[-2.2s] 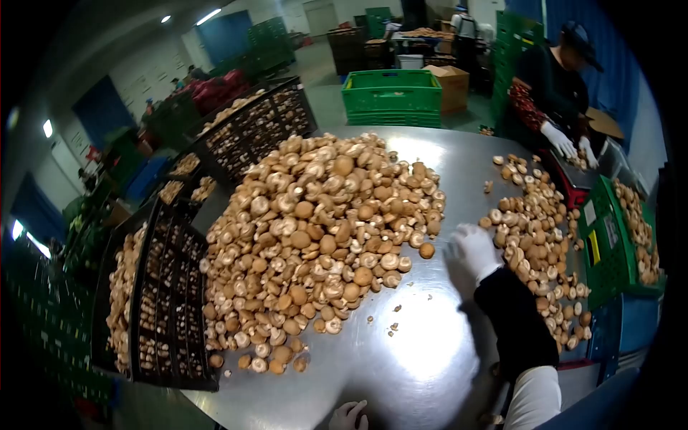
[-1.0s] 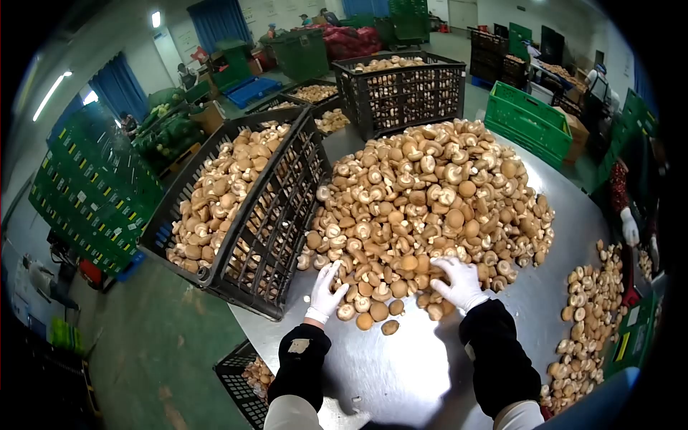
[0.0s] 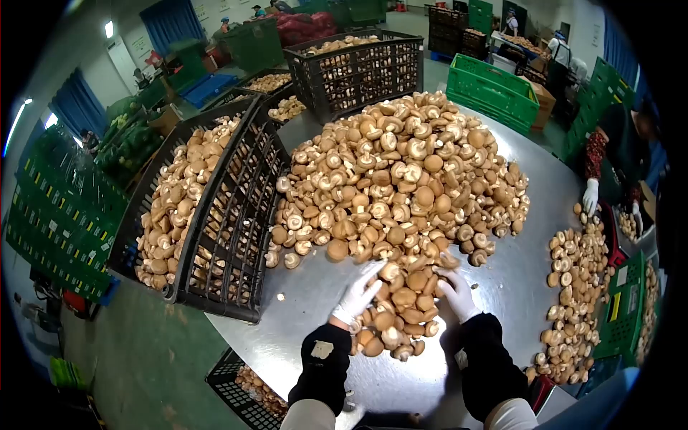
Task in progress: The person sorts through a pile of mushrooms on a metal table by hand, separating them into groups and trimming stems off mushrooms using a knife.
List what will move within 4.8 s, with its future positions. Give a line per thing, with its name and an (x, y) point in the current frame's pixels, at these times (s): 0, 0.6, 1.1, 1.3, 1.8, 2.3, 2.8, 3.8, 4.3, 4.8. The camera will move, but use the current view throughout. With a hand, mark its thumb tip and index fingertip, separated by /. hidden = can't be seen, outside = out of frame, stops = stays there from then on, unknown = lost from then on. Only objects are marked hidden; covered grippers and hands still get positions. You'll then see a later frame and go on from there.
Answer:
large handful of mushrooms: (403, 304) (428, 336) (437, 330) (434, 328) (418, 355) (417, 379) (409, 399) (409, 402) (415, 402) (538, 362)
left hand: (382, 282)/(384, 264) (321, 274)/(312, 260) (373, 279)/(368, 261) (416, 303)/(419, 283) (414, 379)/(424, 347) (373, 382)/(377, 364) (392, 405)/(403, 386) (389, 425)/(402, 381) outside/(436, 387) (538, 385)/(549, 339)
right hand: (437, 285)/(437, 274) (519, 290)/(515, 282) (488, 285)/(483, 270) (477, 304)/(476, 284) (431, 381)/(444, 353) (448, 373)/(458, 353) (421, 429)/(428, 407) outside/(451, 401) (420, 425)/(446, 394) (533, 381)/(558, 353)

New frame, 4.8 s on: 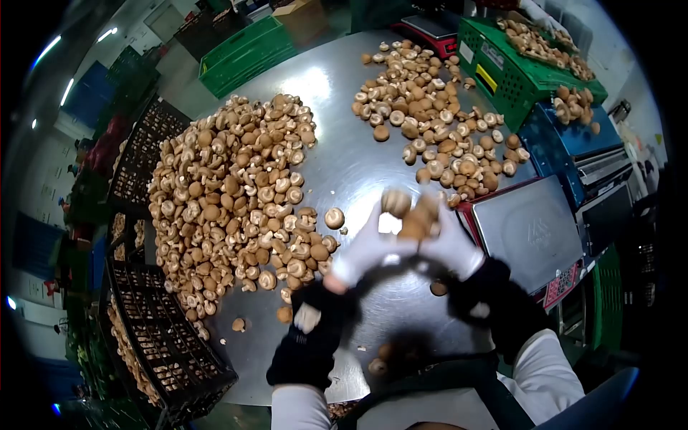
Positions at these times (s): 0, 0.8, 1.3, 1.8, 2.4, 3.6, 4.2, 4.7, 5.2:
brown shiitake mushroom: hidden hidden hidden hidden hidden hidden (351, 260) (363, 339) (345, 350)
small handful of mushrooms: (311, 308) (312, 309) (336, 290) hidden hidden hidden hidden hidden hidden
few small mushrooms: (382, 358) (382, 358) (382, 358) (382, 358) (393, 350) hidden hidden hidden hidden
loose cluster of mushrooms: hidden hidden hidden hidden hidden (315, 241) (309, 247) (309, 247) (299, 258)
left hand: (413, 244)/(391, 193) (316, 332)/(282, 290) (353, 310)/(333, 274) (396, 268)/(371, 201) (409, 355)/(398, 325) (295, 253)/(277, 238) (325, 312)/(303, 296) (374, 341)/(362, 329) (356, 348)/(344, 342)
right hand: (412, 242)/(425, 189) (413, 267)/(393, 236) (343, 301)/(336, 258) (423, 232)/(420, 190) (394, 354)/(379, 339) (327, 194)/(327, 188) (350, 248)/(351, 246) (358, 308)/(361, 308) (309, 232)/(311, 228)

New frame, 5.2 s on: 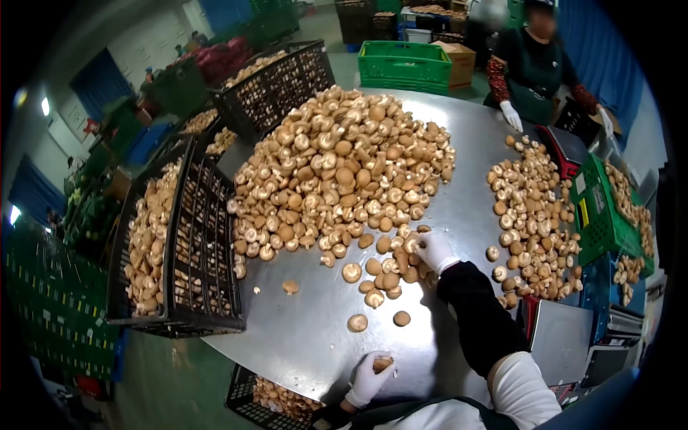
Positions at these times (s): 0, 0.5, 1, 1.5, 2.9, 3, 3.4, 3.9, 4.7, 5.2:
curved knife with pale handle: (502, 354) (502, 354) (502, 354) (502, 354) (452, 364) (445, 368) (413, 408) (409, 416) (410, 410) (434, 370)
brown shiitake mushroom: (382, 363) (372, 348) (352, 356) (383, 373) (383, 394) (384, 395) (392, 406) (394, 410) (392, 408) (374, 412)
left hand: (393, 366)/(386, 356) (371, 346)/(371, 336) (365, 365)/(352, 342) (391, 380)/(386, 366) (380, 395)/(386, 387) (383, 397)/(388, 390) (391, 411)/(392, 399) (394, 421)/(394, 402) (397, 419)/(388, 402) (378, 421)/(365, 403)
right hand: (416, 249)/(418, 246) (441, 265)/(440, 261) (380, 362)/(377, 350) (392, 372)/(388, 369) (448, 385)/(460, 369) (448, 388)/(450, 376) (429, 419)/(432, 411) (427, 420)/(436, 412) (419, 409)/(425, 402) (444, 384)/(446, 378)

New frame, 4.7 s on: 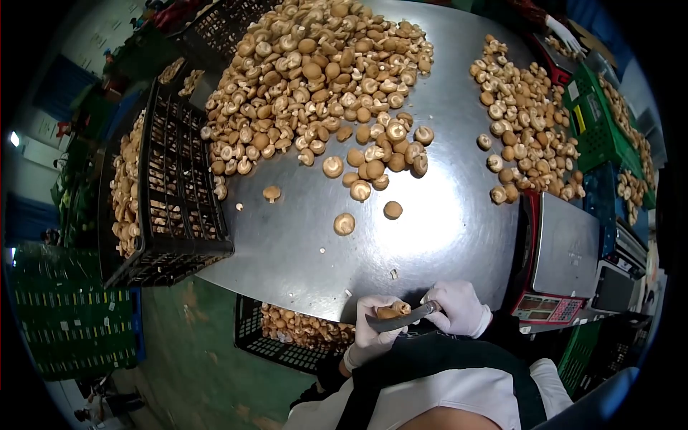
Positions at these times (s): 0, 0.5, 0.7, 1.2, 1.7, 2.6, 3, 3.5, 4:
curved knife with pale handle: (414, 315) (436, 268) (372, 322) (382, 306) stops
brown shiitake mushroom: (391, 311) (370, 315) (328, 294) (409, 221) hidden hidden hidden hidden hidden
loose cluster of mushrooms: (385, 155) (385, 155) (385, 155) (385, 155) (383, 155) (405, 158) (388, 176) (447, 184) (467, 170)
left hand: (399, 326)/(386, 303) (376, 327)/(358, 304) (344, 302)/(320, 284) (409, 232)/(406, 209) (365, 239)/(336, 199) (444, 208)/(440, 164) (350, 240)/(332, 183) (438, 216)/(440, 179) (418, 227)/(423, 202)
right hand: (424, 313)/(430, 304) (449, 285)/(451, 278) (400, 321)/(389, 306) (409, 252)/(418, 222) (406, 126)/(409, 114) (464, 150)/(463, 137) (380, 172)/(382, 157) (484, 166)/(488, 155) (491, 232)/(491, 228)

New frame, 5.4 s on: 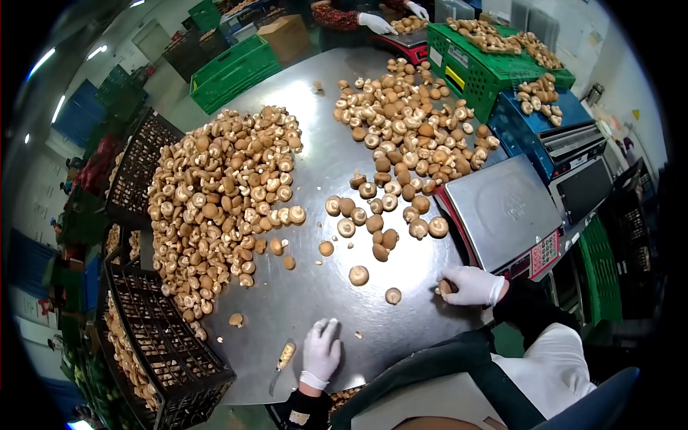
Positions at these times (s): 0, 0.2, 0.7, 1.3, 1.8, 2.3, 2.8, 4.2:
loose cluster of mushrooms: (371, 215) (371, 215) (371, 215) (371, 215) (364, 186) (353, 188) (359, 168) (374, 161)
brown shiitake mushroom: (445, 287) (421, 322) hidden hidden hidden hidden hidden hidden
round shiitake mushroom: (393, 296) (393, 296) (393, 296) (360, 270) (326, 243) (324, 228) hidden hidden
left hand: (338, 341)/(336, 322) (376, 335)/(390, 323) (341, 393)/(337, 390) (367, 281)/(360, 264) (331, 257)/(321, 239) (336, 241)/(323, 227) (351, 196)/(337, 171) (361, 177)/(350, 147)
right hand: (440, 296)/(438, 281) (428, 330)/(420, 305) (453, 296)/(456, 292) (389, 284)/(376, 267) (396, 191)/(393, 187) (373, 199)/(365, 176) (391, 160)/(388, 147) (411, 181)/(411, 180)

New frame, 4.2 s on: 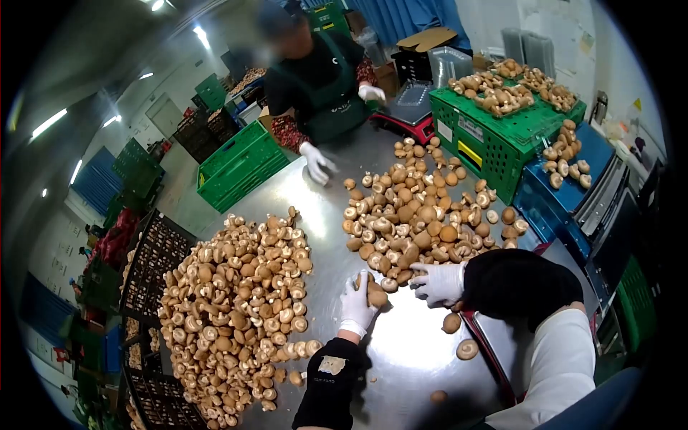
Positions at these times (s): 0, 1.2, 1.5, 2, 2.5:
left hand: (379, 303)/(365, 271) (446, 413)/(451, 402) (455, 379)/(450, 374) (413, 345)/(402, 325) (385, 421)/(382, 409)
right hand: (435, 305)/(435, 303) (459, 337)/(448, 331) (442, 269)/(434, 259) (455, 354)/(456, 351) (465, 306)/(451, 272)

